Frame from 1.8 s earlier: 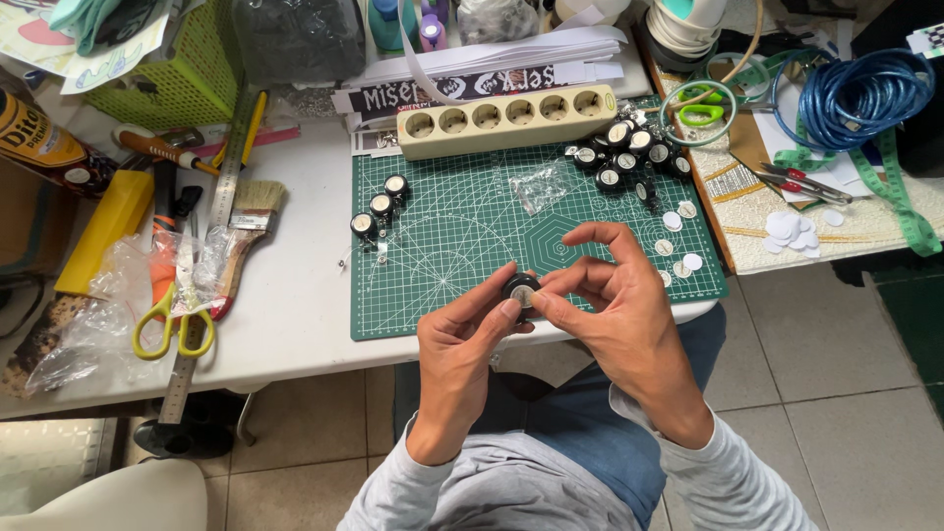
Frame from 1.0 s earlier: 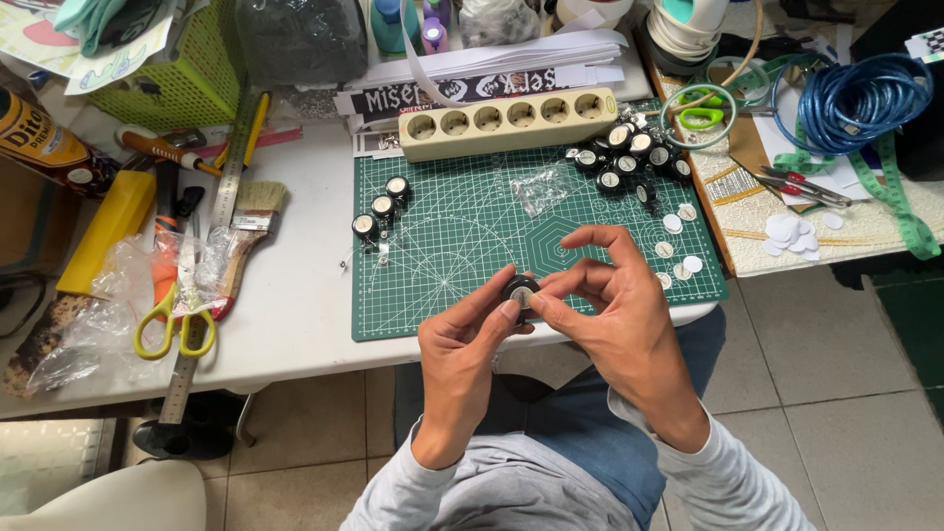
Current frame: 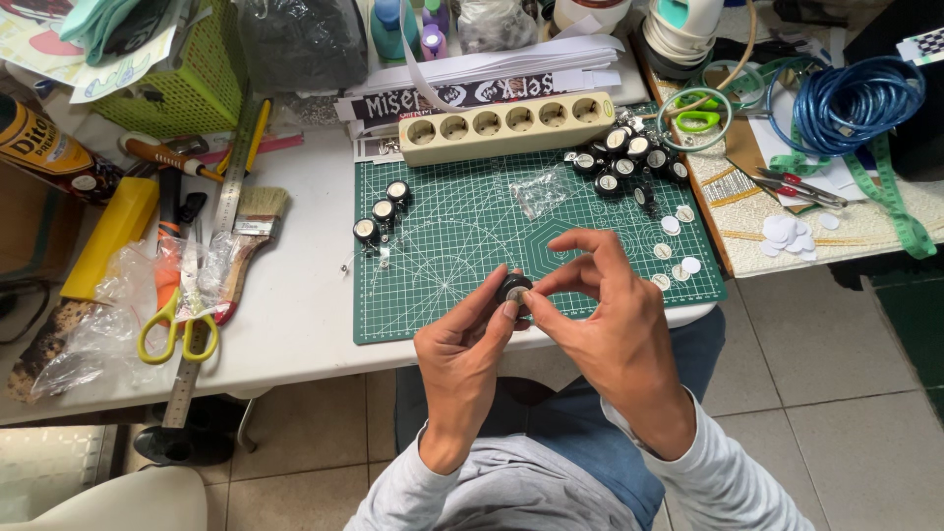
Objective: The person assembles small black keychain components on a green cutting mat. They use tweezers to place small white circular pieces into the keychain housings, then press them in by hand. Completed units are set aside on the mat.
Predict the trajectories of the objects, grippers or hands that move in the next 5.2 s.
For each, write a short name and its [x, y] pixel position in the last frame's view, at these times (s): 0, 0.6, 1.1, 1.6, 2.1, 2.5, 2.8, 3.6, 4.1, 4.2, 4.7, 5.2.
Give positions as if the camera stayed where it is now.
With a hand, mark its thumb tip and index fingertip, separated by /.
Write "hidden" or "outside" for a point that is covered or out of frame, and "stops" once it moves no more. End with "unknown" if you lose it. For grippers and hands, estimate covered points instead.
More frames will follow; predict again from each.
black round keychain housing: [516, 292] [517, 293] [514, 291] [519, 198] [515, 176] [518, 188] stops
small white printed disc: [516, 296] [516, 295] [512, 291] [519, 198] [515, 176] [518, 188] stops
left hand: [514, 306]/[503, 267] [510, 305]/[508, 267] [502, 295]/[501, 262] [506, 196]/[516, 175] [500, 176]/[509, 156] [510, 183]/[515, 167] [507, 184]/[515, 170] [510, 192]/[512, 169] [509, 188]/[513, 173] [508, 188]/[510, 174] stops
right hand: [532, 298]/[558, 246] [524, 297]/[526, 275] [522, 302]/[517, 272] [540, 191]/[526, 180] [533, 174]/[521, 163] [527, 181]/[524, 175] [522, 195]/[520, 179] [524, 194]/[519, 179] [526, 188]/[518, 183] stops

